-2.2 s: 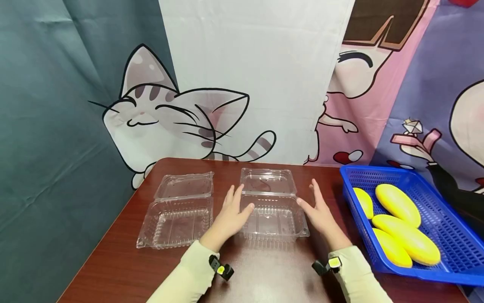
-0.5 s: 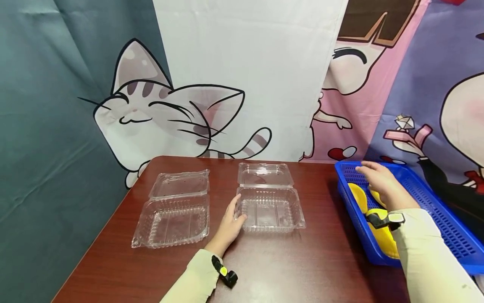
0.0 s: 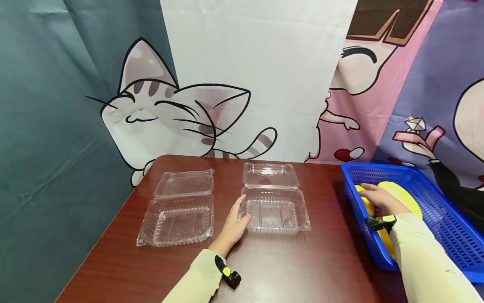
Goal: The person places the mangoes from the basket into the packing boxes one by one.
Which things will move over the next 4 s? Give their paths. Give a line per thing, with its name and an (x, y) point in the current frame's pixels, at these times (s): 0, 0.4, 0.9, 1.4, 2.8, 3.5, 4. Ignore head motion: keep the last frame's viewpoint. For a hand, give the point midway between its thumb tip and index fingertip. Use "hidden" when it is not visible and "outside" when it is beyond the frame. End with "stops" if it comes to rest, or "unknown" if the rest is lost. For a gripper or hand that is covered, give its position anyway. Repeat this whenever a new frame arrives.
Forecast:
small yellow mango: (365, 200) (364, 189) (363, 172) (312, 178) (261, 216) stops

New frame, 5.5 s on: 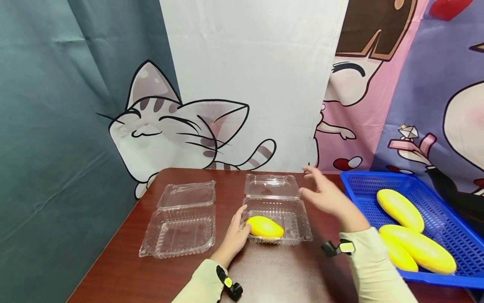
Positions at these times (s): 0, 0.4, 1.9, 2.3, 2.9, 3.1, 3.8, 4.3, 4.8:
large yellow mango: (419, 248) hidden hidden (365, 202) (296, 210) (287, 212) (278, 219) (283, 222) (283, 222)
right hand: (301, 180) (351, 173) unknown

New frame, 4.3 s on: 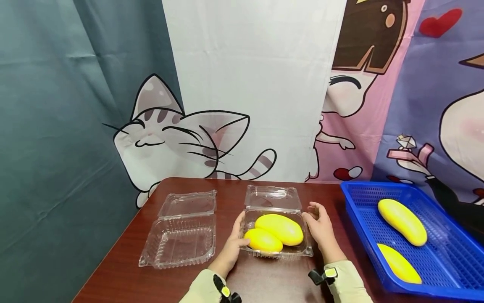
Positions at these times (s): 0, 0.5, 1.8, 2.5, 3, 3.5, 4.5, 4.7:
clear plastic clamshell box: (275, 229) (275, 233) (277, 232) (276, 231) (276, 231) (275, 222) (270, 211) (270, 211)
left hand: (246, 228) (243, 224) (240, 213) (243, 216) (243, 219) stops

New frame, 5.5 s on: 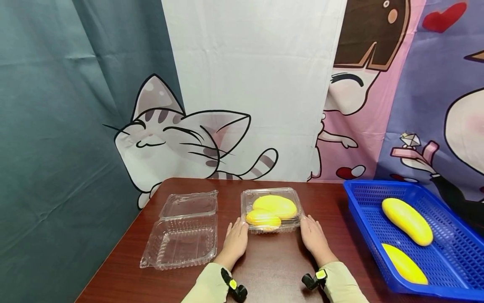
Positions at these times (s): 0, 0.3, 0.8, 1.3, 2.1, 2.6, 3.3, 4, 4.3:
left hand: (244, 222) (245, 222) (241, 216) (247, 217) (245, 203) (166, 191) (154, 222) (154, 227) (158, 226)
right hand: (304, 218) (305, 218) (305, 211) (296, 214) (317, 197) (377, 179) (396, 247) unknown

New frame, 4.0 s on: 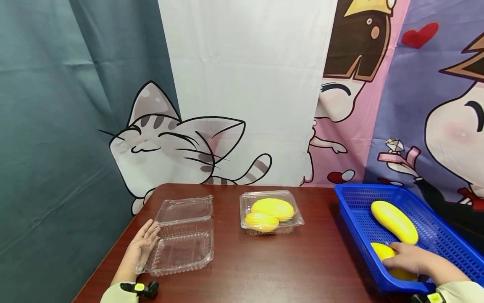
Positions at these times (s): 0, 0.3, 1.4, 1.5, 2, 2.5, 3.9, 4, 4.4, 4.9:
clear plastic clamshell box: (180, 242) (183, 241) (200, 242) (201, 242) (201, 242) (201, 242) (199, 230) stops
small yellow mango: hidden hidden (230, 227) (222, 232) (206, 252) (208, 255) (204, 239) stops
long yellow mango: (395, 222) (395, 222) (395, 222) (395, 222) (395, 222) (395, 222) (389, 216) (389, 216) (388, 215) (384, 222)
left hand: (149, 231) (154, 231) (174, 232) (175, 232) (175, 234) (174, 235) (171, 224) stops

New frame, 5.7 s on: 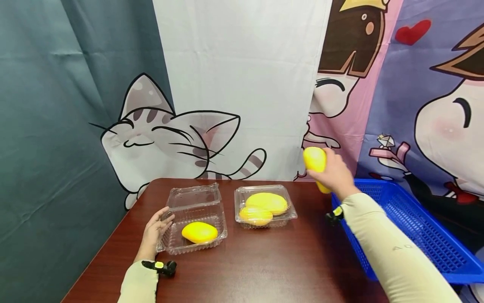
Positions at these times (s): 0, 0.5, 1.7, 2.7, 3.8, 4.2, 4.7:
long yellow mango: (318, 167) (236, 176) (194, 213) (191, 219) stops
left hand: (166, 216) (165, 216) (165, 216) (161, 218) (154, 204) (162, 214) (160, 215)
right hand: (316, 161) (234, 177) (192, 212) (218, 205) (215, 199) (212, 204) (220, 207)

